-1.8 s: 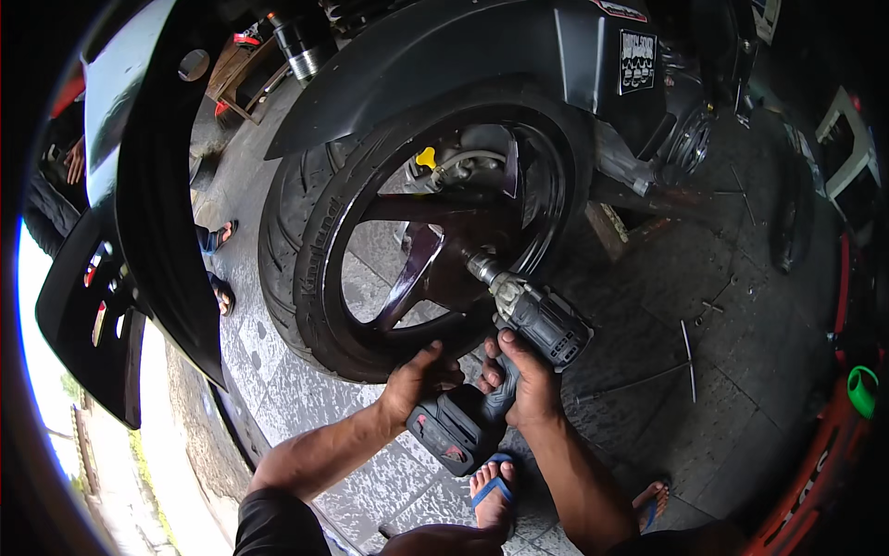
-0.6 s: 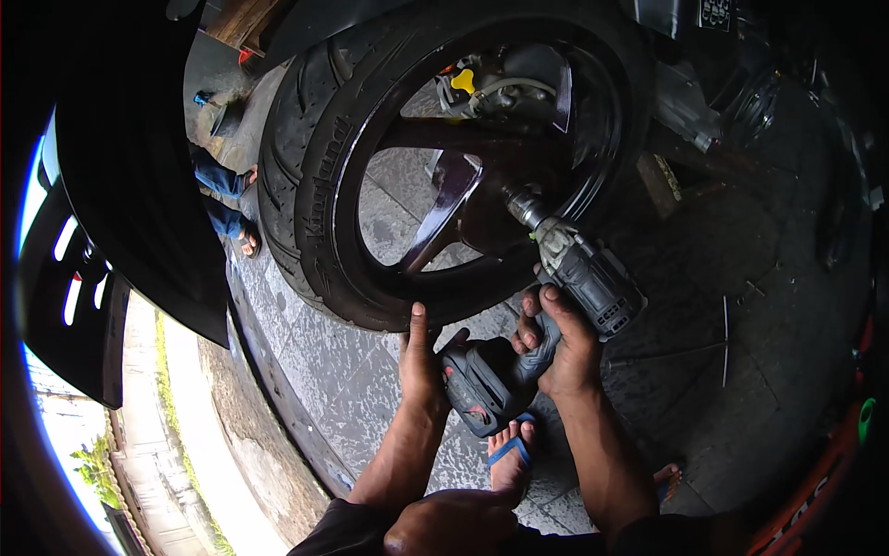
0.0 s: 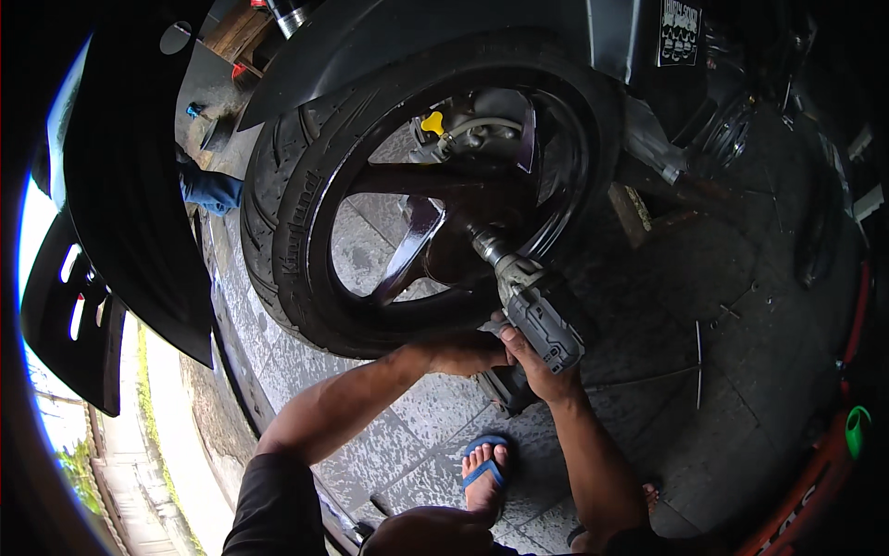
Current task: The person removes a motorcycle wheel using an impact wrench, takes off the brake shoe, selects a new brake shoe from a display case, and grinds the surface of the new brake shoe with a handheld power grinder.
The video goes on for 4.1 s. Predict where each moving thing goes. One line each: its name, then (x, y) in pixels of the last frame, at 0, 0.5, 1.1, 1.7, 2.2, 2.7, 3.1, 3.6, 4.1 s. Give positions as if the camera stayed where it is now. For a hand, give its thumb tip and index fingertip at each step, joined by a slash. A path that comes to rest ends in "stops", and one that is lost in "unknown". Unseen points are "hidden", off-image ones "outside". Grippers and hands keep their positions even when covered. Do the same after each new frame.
cordless impact wrench: (533, 320) (536, 322) (535, 328) (539, 322) (559, 346) (627, 410) (703, 420) (700, 451) (700, 451)
motorcycle rear wheel with tire: (433, 206) (433, 206) (433, 206) (433, 206) (433, 206) (433, 206) (433, 206) (431, 221) (450, 220)
left hand: (518, 352)/(512, 345) (519, 349)/(531, 313) (512, 341)/(524, 324) (510, 305)/(507, 278) (512, 325)/(525, 321) (585, 363)/(584, 356) (500, 343)/(500, 335) (337, 313)/(272, 280) (326, 311)/(277, 259)
right hand: (505, 325)/(505, 308) (500, 335)/(510, 306) (501, 339)/(508, 309) (505, 335)/(506, 306) (530, 365)/(540, 324) (615, 425)/(631, 391) (694, 421)/(715, 387) (625, 277)/(619, 276) (554, 199)/(545, 197)

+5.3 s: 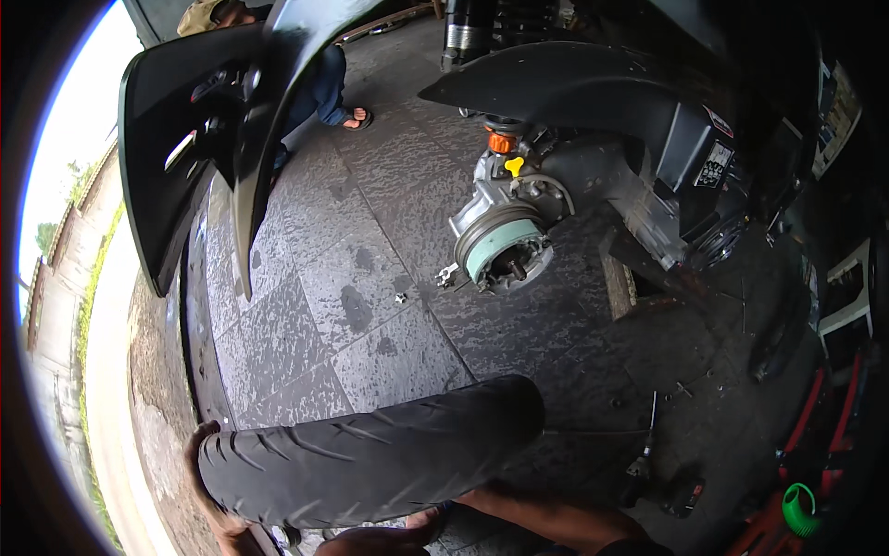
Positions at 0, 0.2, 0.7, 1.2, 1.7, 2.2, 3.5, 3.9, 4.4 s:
motorcycle rear wheel with tire: (372, 456) (331, 437) (269, 392) (303, 417) (302, 409) stops
green-lined brake shoe pair: (508, 254) (508, 254) (508, 254) (508, 254) (513, 253) (534, 293) (577, 430) (580, 438) (587, 436)
left hand: (255, 493)/(201, 421) (220, 495)/(182, 420) (176, 417)/(195, 422) (254, 443)/(259, 454) (436, 297)/(446, 299) (525, 302)/(541, 314) (559, 420)/(557, 427) (556, 415)/(555, 434) (562, 415)/(565, 433)
right hand: (415, 455)/(424, 437) (378, 477)/(385, 459) (527, 381)/(528, 379) (553, 277)/(582, 280) (483, 238)/(544, 226) (536, 285)/(551, 276) (597, 410)/(599, 416) (615, 410)/(607, 420) (626, 415)/(614, 421)

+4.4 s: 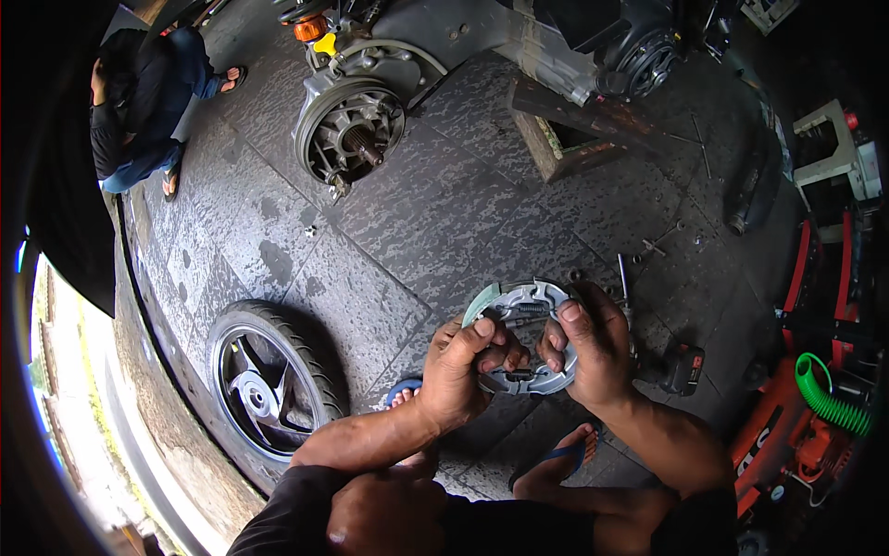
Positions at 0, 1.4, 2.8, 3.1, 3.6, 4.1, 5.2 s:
green-lined brake shoe pair: (524, 336) (517, 421) hidden (597, 256) (794, 125) (792, 139) (795, 122)
clear plastic blister cover: hidden hidden (786, 155) (786, 155) (786, 155) (783, 155) (806, 108)
left hand: (485, 314)/(500, 335) (513, 443)/(521, 427) (347, 500)/(326, 485) (693, 236)/(652, 263) (804, 99)/(797, 105) (796, 113)/(790, 122) (801, 105)/(783, 97)
right hand: (570, 299)/(560, 307) (542, 430)/(542, 405) (766, 475)/(757, 488) (849, 350)/(845, 356) (800, 171)/(809, 186) (776, 146)/(776, 155) (812, 120)/(799, 115)

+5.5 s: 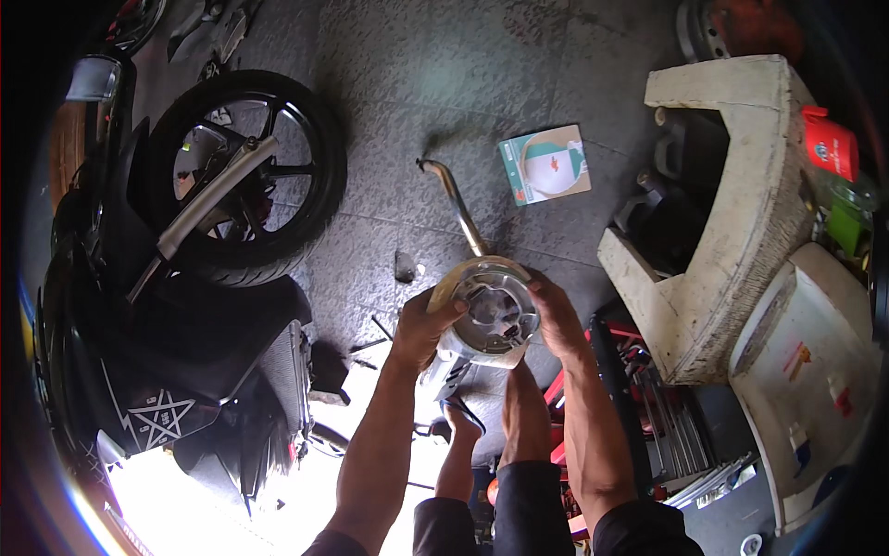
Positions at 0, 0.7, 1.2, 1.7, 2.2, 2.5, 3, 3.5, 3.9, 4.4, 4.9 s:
green-lined brake shoe pair: (489, 306) (441, 381) (454, 368) outside hidden hidden hidden hidden hidden hidden hidden
clear plastic blister cover: (488, 313) (440, 384) (451, 374) hidden hidden hidden hidden hidden hidden hidden hidden
left hand: (464, 301)/(461, 285) (432, 389)/(420, 377) (427, 390)/(423, 377) outside/(261, 504) unknown
right hand: (528, 285)/(511, 269) (560, 158)/(548, 120) (558, 186)/(560, 177) unknown

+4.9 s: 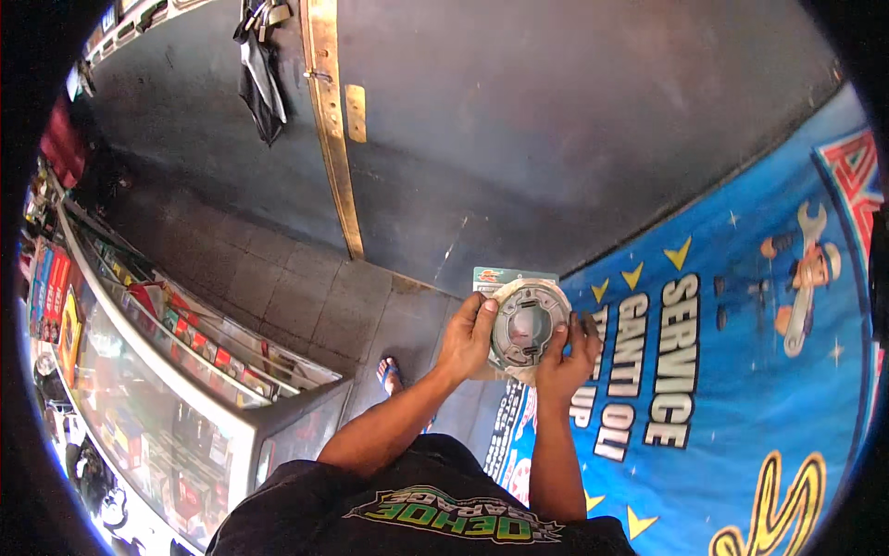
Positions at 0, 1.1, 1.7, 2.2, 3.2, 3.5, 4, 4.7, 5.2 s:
green-lined brake shoe pair: (529, 327) (506, 313) (502, 329) (531, 287) (495, 261) (481, 255) (446, 232) (270, 218) (199, 218)
clear plastic blister cover: (526, 329) (504, 219) (508, 247) (514, 233) (491, 267) (479, 261) (446, 239) (274, 221) (199, 219)
teal and white packaging card: (511, 309) (448, 206) (461, 255) (470, 271) (489, 303) (481, 292) (455, 267) (305, 162) (204, 199)
left hand: (493, 298)/(498, 307) (457, 232)/(467, 236) (475, 246)/(479, 256) (479, 249)/(475, 270) (454, 258)/(471, 259) (435, 251)/(448, 251) (420, 240)/(422, 233) (250, 224)/(253, 218) (179, 223)/(194, 213)
right hand: (565, 326)/(580, 308) (502, 267)/(480, 251) (498, 308)/(483, 258) (550, 259)/(539, 240) (505, 225)/(503, 211) (507, 233)/(498, 234) (487, 204)/(475, 214) (315, 175)/(314, 173) (219, 210)/(213, 196)

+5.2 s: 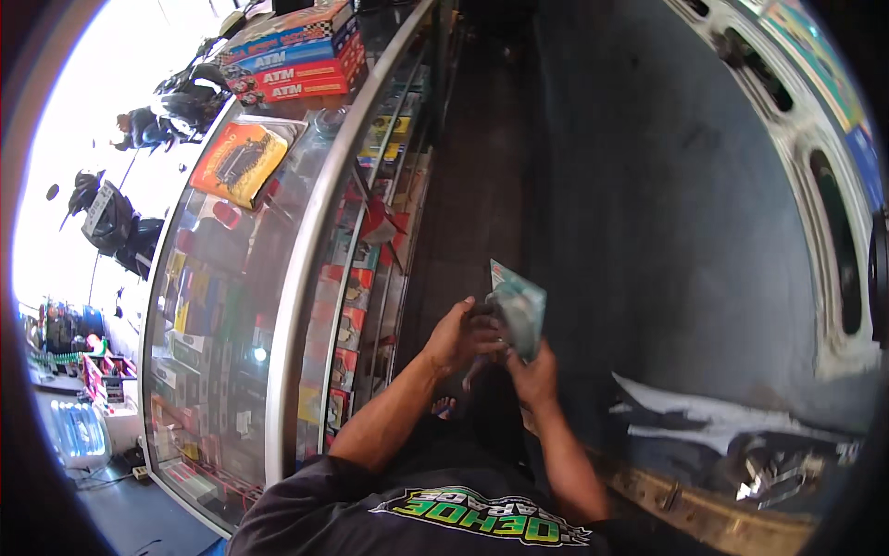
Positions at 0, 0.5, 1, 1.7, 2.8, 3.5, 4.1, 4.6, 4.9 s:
green-lined brake shoe pair: (489, 325) (460, 198) (441, 155) (437, 122) (388, 94) (327, 120) (355, 90) (355, 90) hidden
clear plastic blister cover: (489, 327) (460, 200) (441, 156) (437, 122) (388, 94) (327, 120) (355, 90) (355, 90) hidden
teal and white packaging card: (518, 309) (460, 186) (441, 143) (438, 118) (397, 89) (339, 121) (376, 79) stops
left hand: (474, 296)/(495, 303) (452, 227)/(450, 232) (426, 194)/(426, 197) (421, 163)/(420, 173) (368, 192)/(388, 197) (391, 201)/(401, 211) (395, 205)/(412, 214) (405, 201)/(422, 215) (407, 208)/(422, 220)
right hand: (509, 348)/(525, 322) (486, 227)/(480, 226) (458, 182)/(455, 187) (445, 160)/(436, 170) (383, 130)/(381, 127) (315, 144)/(332, 150) (380, 120)/(381, 126) (413, 87)/(414, 93) (416, 85)/(415, 91)

